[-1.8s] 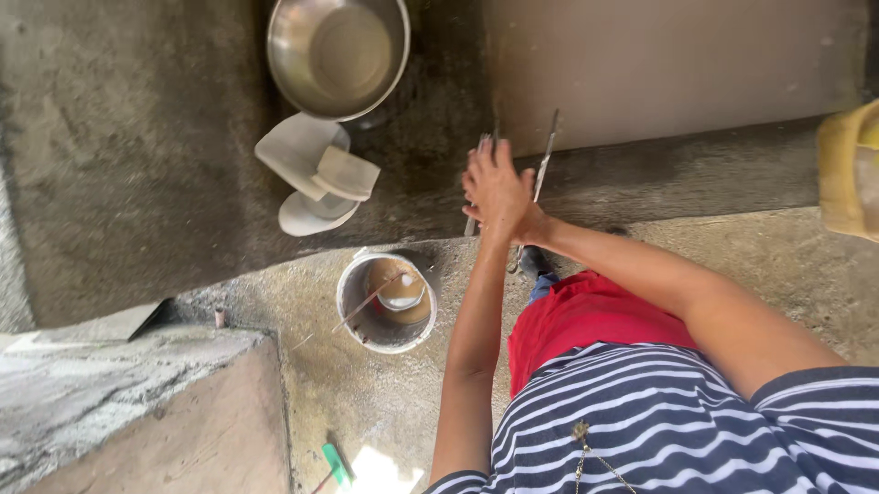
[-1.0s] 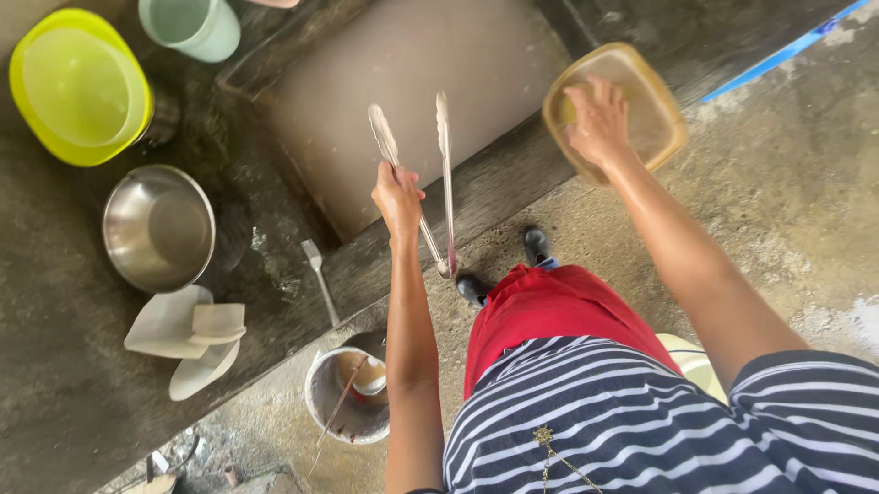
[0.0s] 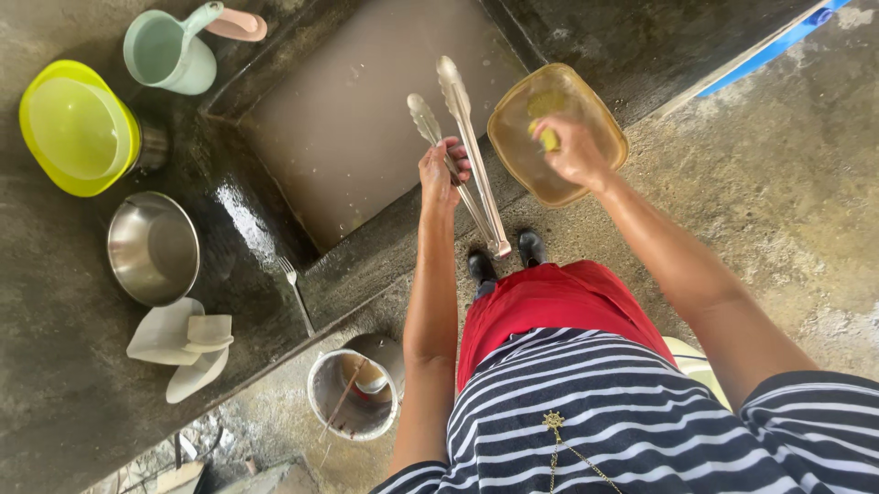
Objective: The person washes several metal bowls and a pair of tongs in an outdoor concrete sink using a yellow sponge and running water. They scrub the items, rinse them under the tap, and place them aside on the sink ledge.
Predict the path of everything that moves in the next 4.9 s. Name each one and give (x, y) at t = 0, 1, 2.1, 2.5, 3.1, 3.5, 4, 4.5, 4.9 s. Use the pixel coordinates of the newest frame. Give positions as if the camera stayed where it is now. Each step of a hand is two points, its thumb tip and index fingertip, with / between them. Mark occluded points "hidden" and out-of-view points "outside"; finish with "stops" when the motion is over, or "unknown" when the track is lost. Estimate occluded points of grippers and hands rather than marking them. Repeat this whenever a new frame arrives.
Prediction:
metal tongs: (461, 162) (496, 182) (513, 158) (548, 142) (539, 154) (534, 141) (531, 137) (523, 170) (539, 156)
yellow sponge with green scouring side: (547, 136) (525, 187) (553, 146) (558, 148) (549, 136) (542, 132) (549, 122) (558, 112) (551, 148)
left hand: (440, 143)/(454, 143) (469, 160)/(483, 161) (489, 137)/(494, 139) (543, 201)/(525, 159) (523, 213)/(516, 172) (524, 200)/(514, 163) (522, 199)/(520, 170) (514, 229)/(514, 206) (513, 186)/(531, 181)
right hand: (547, 153)/(535, 142) (534, 199)/(515, 176) (553, 142)/(541, 129) (555, 143)/(546, 131) (557, 110)/(545, 113) (542, 112)/(534, 105) (543, 115)/(537, 102) (561, 108)/(547, 97) (532, 155)/(538, 144)

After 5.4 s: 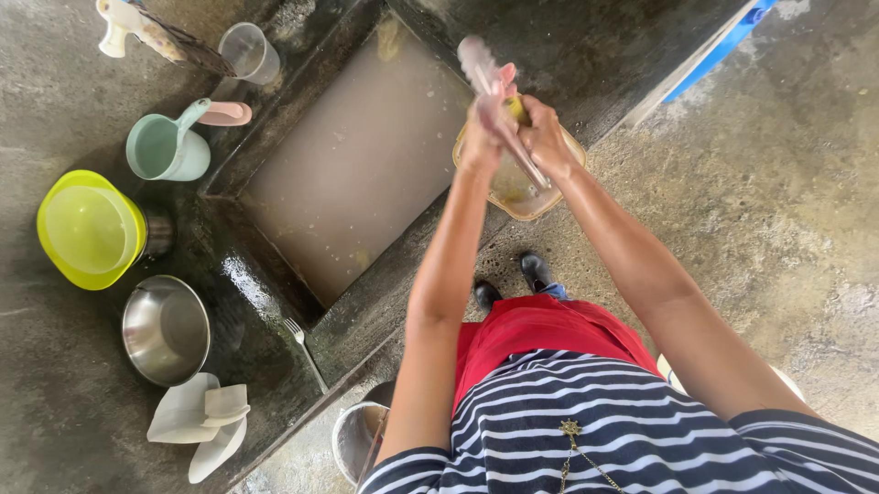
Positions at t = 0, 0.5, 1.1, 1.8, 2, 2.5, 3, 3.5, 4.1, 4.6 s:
metal tongs: (503, 117) (537, 148) (521, 156) (471, 137) (476, 168) (466, 189) (438, 202) (433, 219) (413, 279) (413, 279)
yellow sponge with green scouring side: (515, 108) (549, 102) (572, 86) (508, 124) (491, 138) (503, 139) (562, 88) (545, 102) (592, 125) (628, 128)
metal fork: (308, 354) (308, 354) (308, 354) (308, 354) (308, 354) (308, 354) (308, 354) (308, 354) (307, 329) (331, 289)
left hand: (491, 87)/(504, 82) (506, 104)/(521, 82) (524, 128)/(512, 106) (463, 118)/(414, 68) (463, 152)/(454, 136) (454, 169)/(447, 177) (429, 199)/(424, 205) (433, 234)/(423, 220) (363, 300)/(332, 298) (381, 268)/(389, 261)
right hand: (509, 125)/(504, 111) (550, 101)/(536, 94) (563, 95)/(562, 71) (516, 110)/(508, 112) (497, 130)/(484, 121) (500, 133)/(489, 134) (561, 81)/(552, 68) (541, 112)/(534, 115) (587, 138)/(579, 114) (660, 101)/(624, 97)

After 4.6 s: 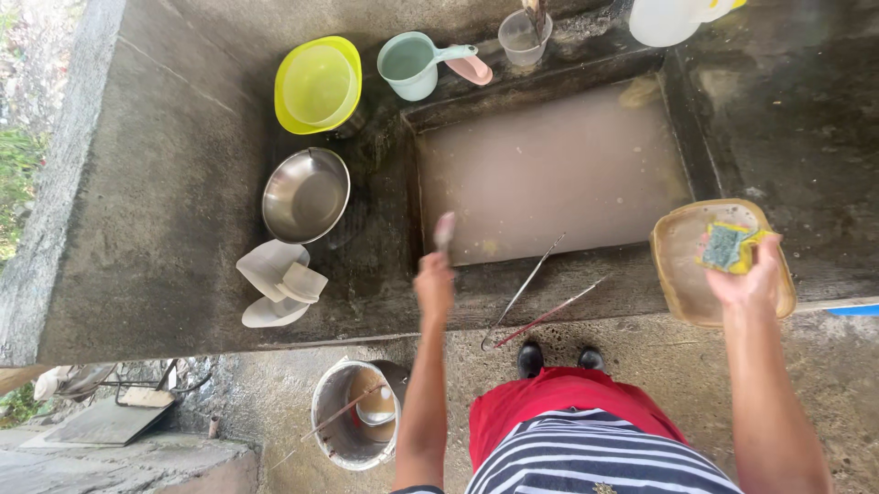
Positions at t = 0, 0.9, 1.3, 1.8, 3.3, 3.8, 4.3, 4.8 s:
yellow sponge with green scouring side: (729, 247) (750, 220) (705, 242) (689, 222) (715, 245) (504, 225) (644, 214) (714, 233)
metal fork: (441, 250) (695, 223) (706, 205) (510, 151) (440, 378) stops
stainless steel bowl: (306, 196) (306, 196) (306, 196) (306, 196) (330, 162) (524, 231) (696, 273) outside
left hand: (439, 264)/(444, 261) (672, 230)/(670, 241) (712, 204)/(712, 194) (514, 152)/(525, 154) (373, 221)/(348, 213) (485, 271)/(457, 238) (557, 297)/(557, 277) (650, 315)/(646, 301)
right hand: (771, 238)/(739, 220) (775, 207)/(764, 195) (697, 225)/(689, 218) (675, 230)/(687, 212) (737, 243)/(724, 222) (514, 248)/(514, 241) (625, 243)/(619, 236) (708, 256)/(710, 232)

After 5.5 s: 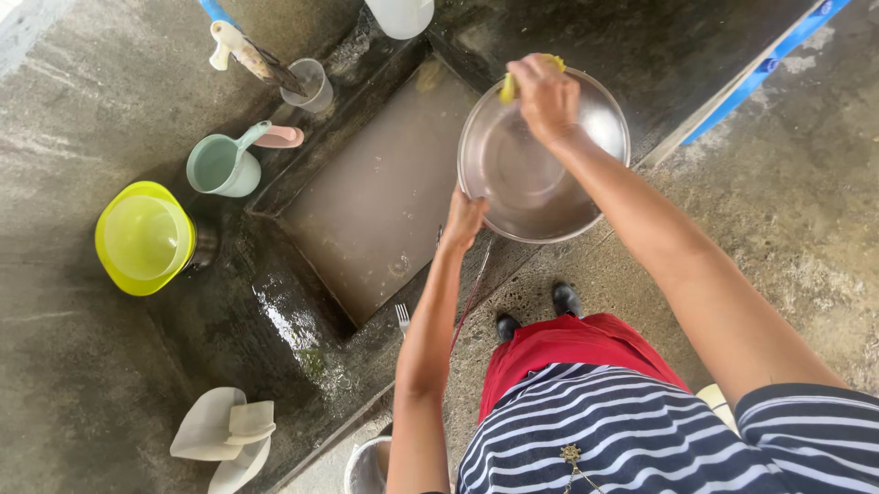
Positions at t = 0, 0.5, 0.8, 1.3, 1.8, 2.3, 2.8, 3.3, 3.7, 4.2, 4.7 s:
yellow sponge with green scouring side: (527, 77) (521, 147) (521, 154) (497, 76) (478, 134) (506, 79) (541, 189) (476, 135) (525, 73) (522, 81) (518, 88)
stainless steel bowl: (544, 155) (510, 124) (497, 102) (514, 140) (537, 140) (520, 132) (503, 137) (533, 116) (508, 152) (507, 154) (517, 121)
left hand: (492, 195)/(479, 158) (478, 198)/(474, 177) (477, 185)/(457, 151) (480, 215)/(470, 188) (501, 215)/(483, 179) (481, 204)/(465, 171) (451, 173)/(436, 164) (463, 131)/(472, 142) (439, 161)/(453, 179) (442, 159)/(449, 174) (446, 142)/(462, 146)
right hand: (519, 73)/(509, 63) (525, 156)/(513, 155) (540, 155)/(532, 147) (500, 70)/(490, 47) (481, 125)/(478, 128) (522, 119)/(516, 104) (560, 188)/(542, 193) (476, 157)/(476, 134) (522, 75)/(507, 68) (520, 81)/(521, 102) (466, 114)/(456, 90)

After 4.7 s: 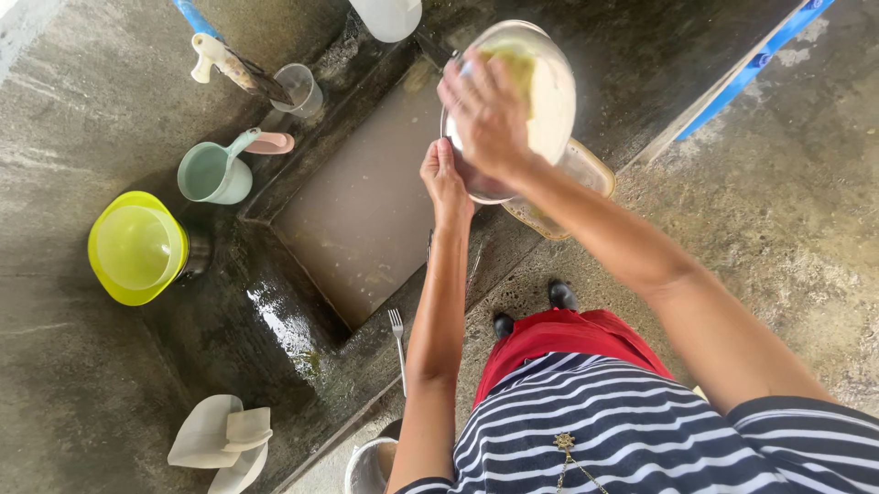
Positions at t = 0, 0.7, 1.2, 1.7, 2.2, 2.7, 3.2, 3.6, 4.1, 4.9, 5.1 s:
yellow sponge with green scouring side: (510, 80) (574, 126) (514, 55) (471, 136) (417, 191) (361, 249) stops
stainless steel bowl: (510, 113) (517, 67) (486, 105) (479, 73) (458, 95) (386, 155) (373, 149) (380, 136) (363, 151) (418, 108) (379, 125)
left hand: (440, 138)/(457, 141) (451, 143)/(475, 123) (421, 148)/(443, 162) (399, 142)/(423, 136) (380, 149)/(407, 152) (334, 214)/(348, 196) (329, 204)/(343, 188) (334, 190)/(353, 179) (311, 189)/(333, 185) (360, 128)/(324, 124) (323, 170)/(329, 164)
right hand: (459, 109)/(447, 85) (575, 123)/(582, 99) (502, 48)/(492, 18) (460, 128)/(460, 100) (538, 48)/(543, 18) (379, 89)/(381, 79) (288, 37)/(296, 38) (309, 124)/(323, 100) (354, 93)/(366, 91) (477, 83)/(460, 83) (431, 78)/(415, 77)

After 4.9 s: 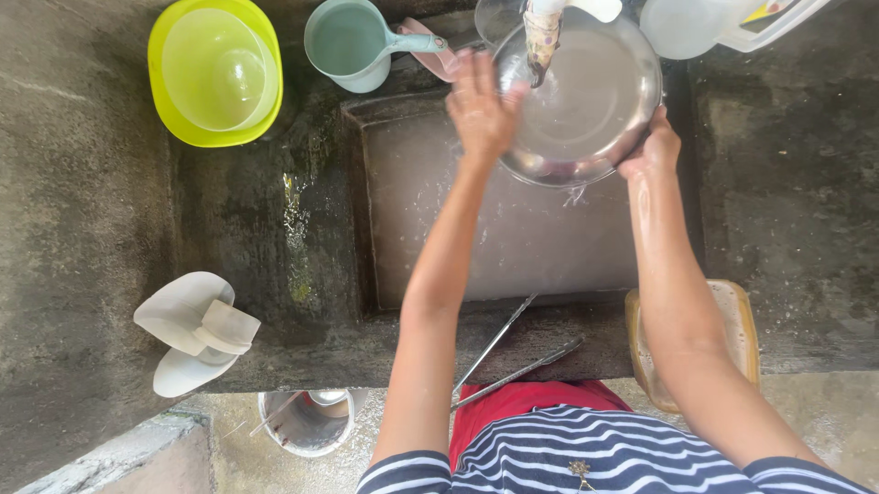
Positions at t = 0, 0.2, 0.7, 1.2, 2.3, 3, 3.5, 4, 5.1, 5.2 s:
stainless steel bowl: (573, 96) (528, 91) (476, 126) (546, 157) (483, 110) (477, 90) (517, 108) (510, 99) (530, 83) (543, 90)
left hand: (522, 87)/(481, 56) (443, 103)/(438, 96) (417, 155)/(428, 146) (474, 177)/(472, 142) (419, 136)/(418, 125) (399, 108)/(402, 89) (444, 138)/(464, 126) (435, 130)/(451, 129) (592, 77)/(565, 31) (517, 38)/(491, 18)
right hand: (656, 112)/(634, 99) (614, 77)/(596, 64) (518, 129)/(521, 114) (492, 109)/(494, 64) (512, 140)/(508, 111) (548, 70)/(559, 59) (583, 73)/(552, 65) (487, 82)/(489, 43) (619, 65)/(595, 59) (633, 75)/(611, 75)

